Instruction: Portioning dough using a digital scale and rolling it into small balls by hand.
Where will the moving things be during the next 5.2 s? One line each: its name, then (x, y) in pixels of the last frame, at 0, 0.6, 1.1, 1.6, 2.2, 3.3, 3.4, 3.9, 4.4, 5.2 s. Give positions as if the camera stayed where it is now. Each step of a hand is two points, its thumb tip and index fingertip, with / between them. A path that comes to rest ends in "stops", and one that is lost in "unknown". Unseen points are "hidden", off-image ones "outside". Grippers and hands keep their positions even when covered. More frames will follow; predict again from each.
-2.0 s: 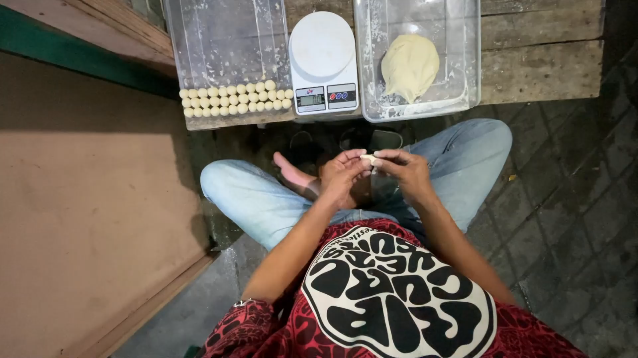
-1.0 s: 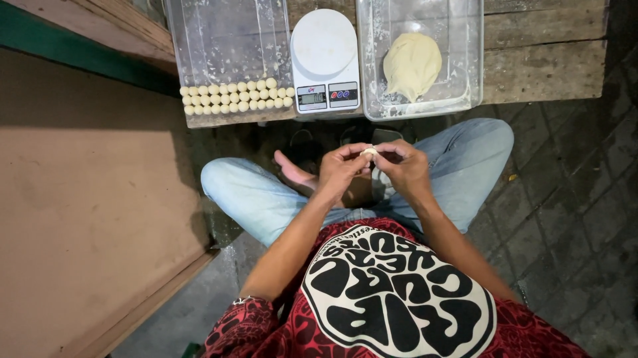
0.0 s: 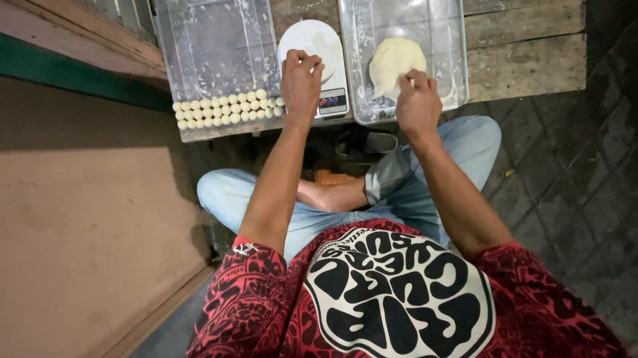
small dough ball: hidden (315, 63) (315, 63) (315, 63) (308, 49) hidden hidden hidden hidden hidden
left hand: (320, 67)/(320, 62) (274, 96)/(280, 79) unknown
right hand: (405, 95)/(399, 77) (380, 156)/(376, 141) (378, 152)/(371, 138) (377, 152)/(369, 139) (388, 145)/(385, 135) (360, 141)/(358, 97) (341, 171)/(337, 127) (334, 164)/(317, 124) (346, 153)/(340, 99) (322, 183)/(303, 142)

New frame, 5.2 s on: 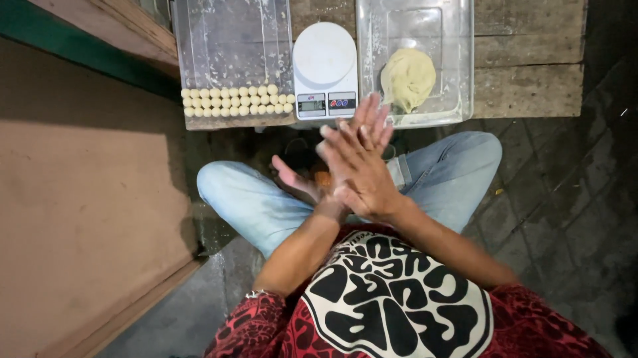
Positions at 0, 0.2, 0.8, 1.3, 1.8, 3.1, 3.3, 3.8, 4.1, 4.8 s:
small dough ball: hidden hidden (280, 85) (286, 79) (287, 80) (310, 67) stops
small dough ball: hidden hidden hidden hidden hidden hidden hidden (408, 113) (408, 115) (408, 126)
left hand: (342, 138)/(364, 123) (364, 144)/(376, 138) (286, 90)/(284, 81) (273, 92)/(281, 72) (270, 95)/(281, 75) (389, 124)/(390, 122) (390, 118)/(389, 118) (389, 120)/(383, 125) (389, 120)/(384, 126) (382, 124)/(389, 115)
right hand: (335, 183)/(320, 141) (356, 141)/(346, 96) (396, 150)/(397, 133) (399, 148)/(398, 136) (400, 148)/(400, 137) (407, 100)/(417, 95) (408, 105)/(416, 98) (407, 111)/(417, 107) (407, 113)/(416, 110) (421, 132)/(419, 125)

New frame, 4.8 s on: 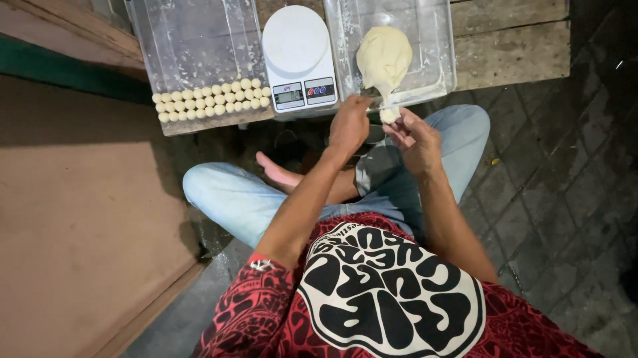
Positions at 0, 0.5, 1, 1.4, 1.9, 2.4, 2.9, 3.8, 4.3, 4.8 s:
small dough ball: (389, 114) (367, 112) (303, 51) (302, 40) (302, 40) (302, 40) (302, 40) hidden hidden hidden
left hand: (365, 112)/(371, 102) (360, 111)/(363, 104) (297, 45)/(297, 47) (301, 102)/(302, 107) (362, 180)/(346, 173) (352, 160)/(345, 160) (298, 62)/(284, 45) (367, 158)/(362, 130) (328, 141)/(354, 139) (321, 207)/(298, 151)
right hand: (405, 118)/(402, 110) (404, 117)/(398, 107) (408, 131)/(409, 119) (423, 126)/(423, 115) (447, 108)/(452, 99) (440, 108)/(444, 100) (419, 112)/(422, 101) (388, 118)/(374, 112) (340, 174)/(329, 129) (323, 184)/(317, 129)

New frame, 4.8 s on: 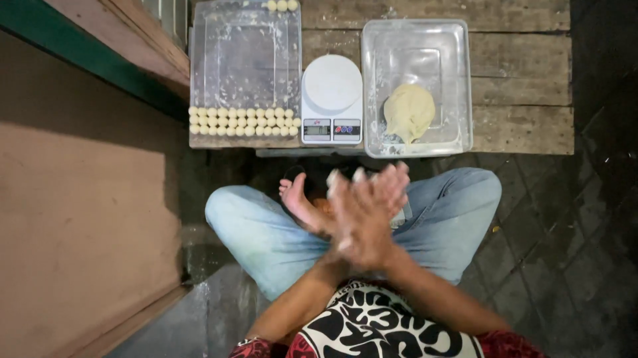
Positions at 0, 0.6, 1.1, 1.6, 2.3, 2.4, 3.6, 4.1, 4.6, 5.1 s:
large lump of dough: (409, 111) (409, 111) (409, 111) (409, 111) (409, 111) (409, 111) (409, 111) (410, 101) (410, 90) (420, 107)
left hand: (341, 241)/(326, 185) (321, 222)/(301, 180) (348, 179)/(361, 180) (316, 176)/(316, 177) (300, 114)/(298, 100) (300, 111)/(297, 93) (385, 154)/(388, 142) (391, 162)/(397, 156) stops
right hand: (348, 219)/(352, 167) (345, 208)/(347, 165) (336, 207)/(335, 159) (327, 203)/(322, 160) (353, 195)/(364, 177) (353, 194)/(363, 179) (384, 186)/(385, 172) (383, 122)/(403, 88) (406, 71)/(420, 68) (423, 109)/(439, 98)

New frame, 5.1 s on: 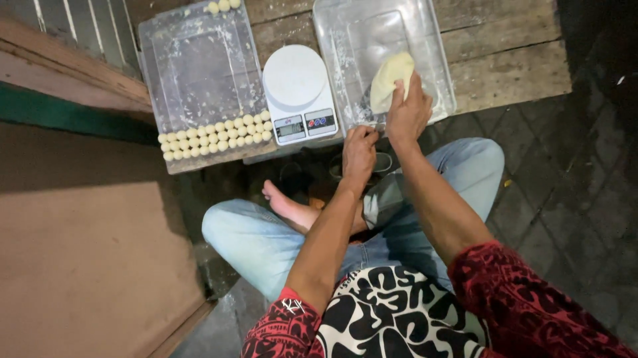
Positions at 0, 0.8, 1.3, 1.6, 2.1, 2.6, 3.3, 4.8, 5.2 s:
large lump of dough: (392, 82) (392, 60) (391, 76) (396, 74) (390, 76) (391, 79) (384, 85) stops
small dough ball: hidden hidden hidden hidden (410, 100) (414, 117) (314, 73) (292, 80) (287, 74)
left hand: (373, 141)/(380, 137) (371, 141)/(379, 137) (377, 134)/(378, 124) (385, 112)/(402, 73) (387, 108)/(408, 75) (386, 115)/(405, 77) (316, 80)/(317, 72) (350, 195)/(350, 196) (353, 188)/(354, 186)
right hand: (396, 83)/(409, 68) (406, 59)/(404, 61) (395, 106)/(410, 82) (401, 102)/(419, 78) (403, 104)/(409, 94) (420, 125)/(420, 115) (399, 155)/(386, 148) (321, 117)/(325, 106) (293, 80)/(291, 71)

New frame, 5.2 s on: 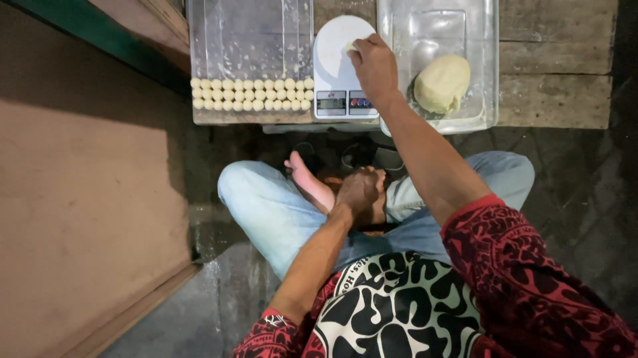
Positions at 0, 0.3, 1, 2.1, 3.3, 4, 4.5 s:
small dough ball: (350, 48) (366, 126) hidden hidden hidden hidden hidden
left hand: (380, 181)/(381, 180) (353, 153)/(372, 153) (363, 160)/(386, 150) (381, 194)/(389, 154) (381, 189)/(392, 150) (376, 207)/(394, 192) (306, 176)/(384, 155)
right hand: (352, 56)/(353, 46) (369, 127)/(369, 122) (382, 167)/(378, 136) (362, 202)/(361, 160) (358, 190)/(346, 143) (361, 194)/(356, 155) (350, 231)/(338, 192)

